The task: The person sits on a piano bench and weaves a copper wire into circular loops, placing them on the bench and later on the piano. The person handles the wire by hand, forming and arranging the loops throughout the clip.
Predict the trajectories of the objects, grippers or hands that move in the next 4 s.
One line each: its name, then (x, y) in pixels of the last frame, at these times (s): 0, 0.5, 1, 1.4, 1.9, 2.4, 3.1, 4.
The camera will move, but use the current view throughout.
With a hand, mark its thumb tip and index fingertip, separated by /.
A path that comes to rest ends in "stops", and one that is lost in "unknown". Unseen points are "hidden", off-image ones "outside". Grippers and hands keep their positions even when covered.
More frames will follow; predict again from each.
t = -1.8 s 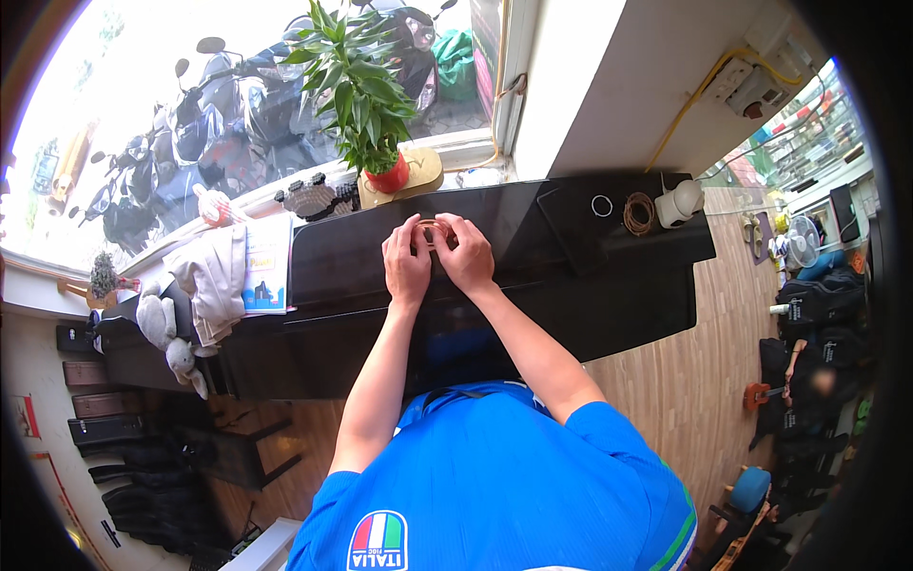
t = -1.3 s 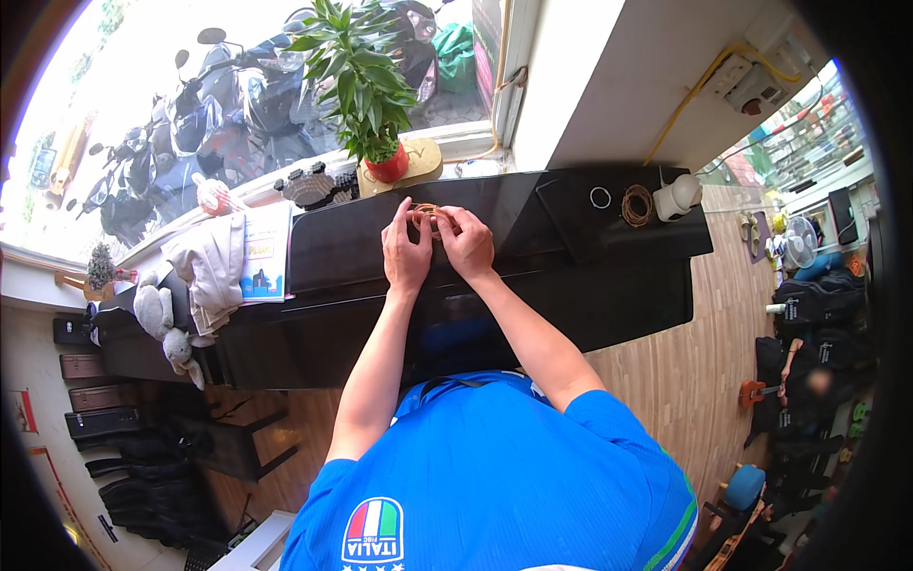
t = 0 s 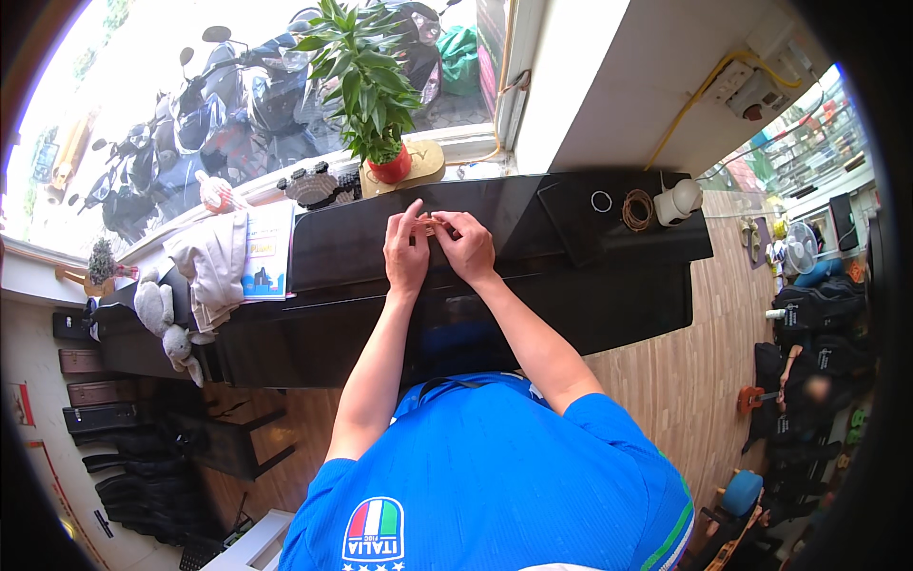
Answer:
left hand: (424, 221)/(419, 203) (426, 225)/(420, 206) (426, 216)/(418, 207) (418, 243)/(410, 225) (415, 240)/(409, 216) (423, 243)/(414, 200) (432, 247)/(416, 212) (425, 243)/(413, 218)
right hand: (437, 223)/(439, 209) (439, 225)/(442, 216) (437, 218)/(446, 208) (432, 257)/(447, 205) (433, 249)/(446, 207) (435, 244)/(443, 207) (440, 245)/(444, 207) (440, 250)/(443, 212)

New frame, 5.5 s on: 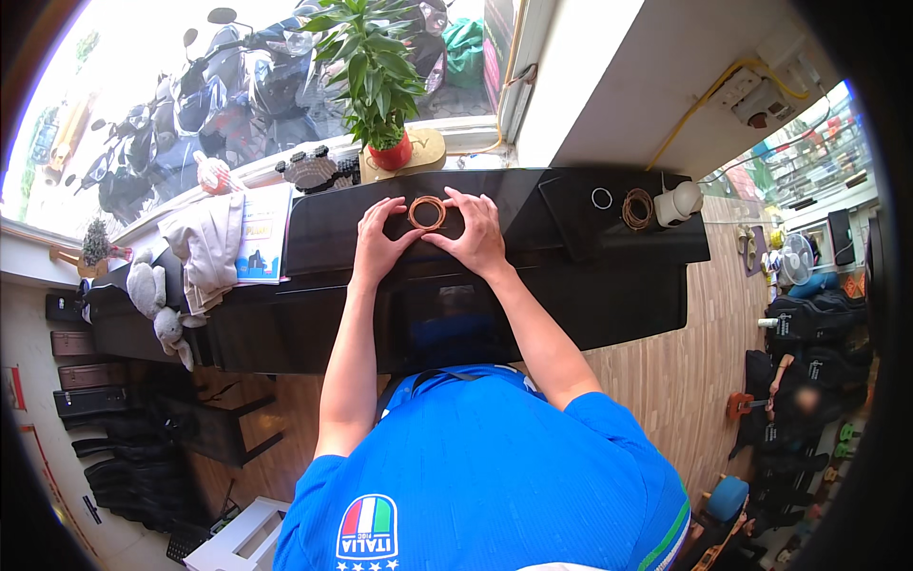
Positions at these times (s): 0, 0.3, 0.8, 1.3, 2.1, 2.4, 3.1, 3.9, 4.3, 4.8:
left hand: (417, 232)/(402, 200) (404, 216)/(392, 197) (403, 209)/(388, 199) (416, 213)/(394, 199) (427, 227)/(402, 202) (423, 222)/(400, 200) (383, 205)/(385, 203) (354, 385)/(359, 390) (382, 405)/(387, 404) (443, 463)/(448, 456)
right hand: (428, 237)/(450, 188) (427, 236)/(451, 188) (473, 212)/(489, 200) (470, 213)/(492, 186) (435, 234)/(455, 188) (436, 233)/(457, 189) (464, 213)/(473, 195) (491, 528)/(466, 535) (475, 550)/(443, 539) (474, 509)/(433, 490)

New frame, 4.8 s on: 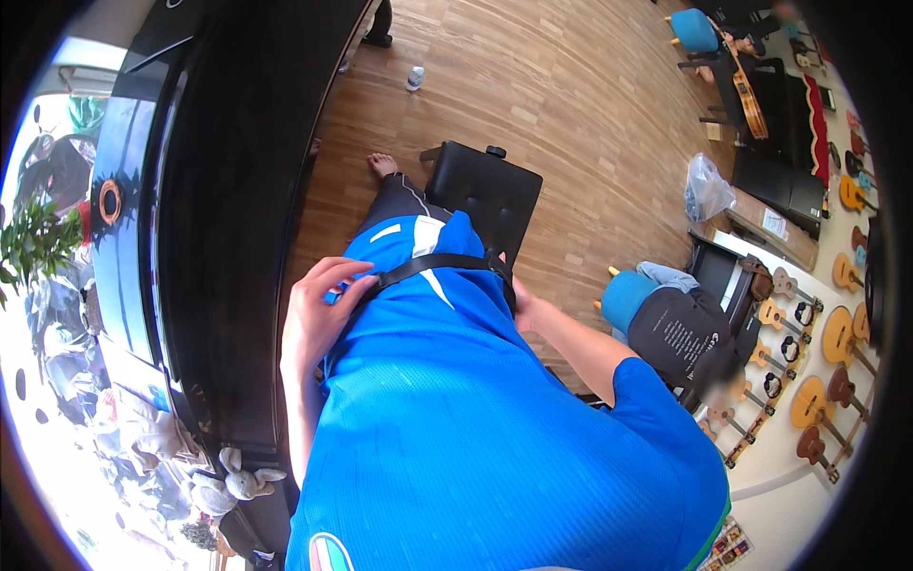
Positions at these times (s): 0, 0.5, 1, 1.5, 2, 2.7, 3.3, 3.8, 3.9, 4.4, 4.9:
left hand: (368, 279)/(367, 266) (365, 255)/(365, 243) (325, 286)/(328, 272) (311, 322)/(311, 324) (309, 325)/(305, 325) (359, 211)/(354, 207) (427, 159)/(420, 155) (524, 177)/(497, 177) (520, 179)/(498, 176) (522, 165)/(507, 159) (460, 141)/(463, 132)
right hand: (506, 252)/(461, 286) (511, 196)/(483, 241) (516, 184)/(485, 222) (513, 175)/(489, 215) (494, 152)/(473, 190) (488, 134)/(454, 183) (487, 155)/(465, 199) (493, 162)/(472, 202) (494, 163)/(472, 203) (491, 172)/(473, 198) (510, 177)/(509, 187)

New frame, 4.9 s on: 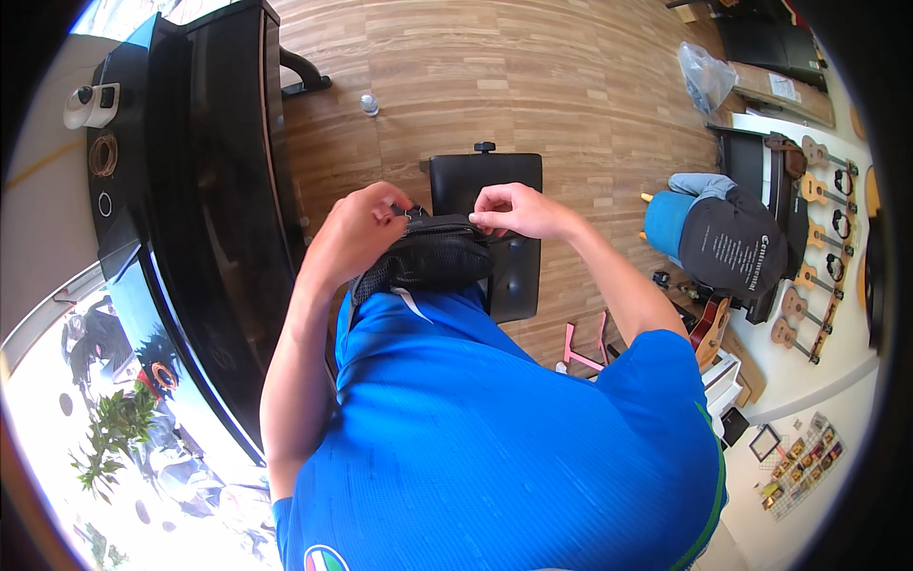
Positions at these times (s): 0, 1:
left hand: (403, 223)/(403, 207) (448, 283)/(434, 277)
right hand: (473, 220)/(479, 222) (487, 257)/(490, 245)

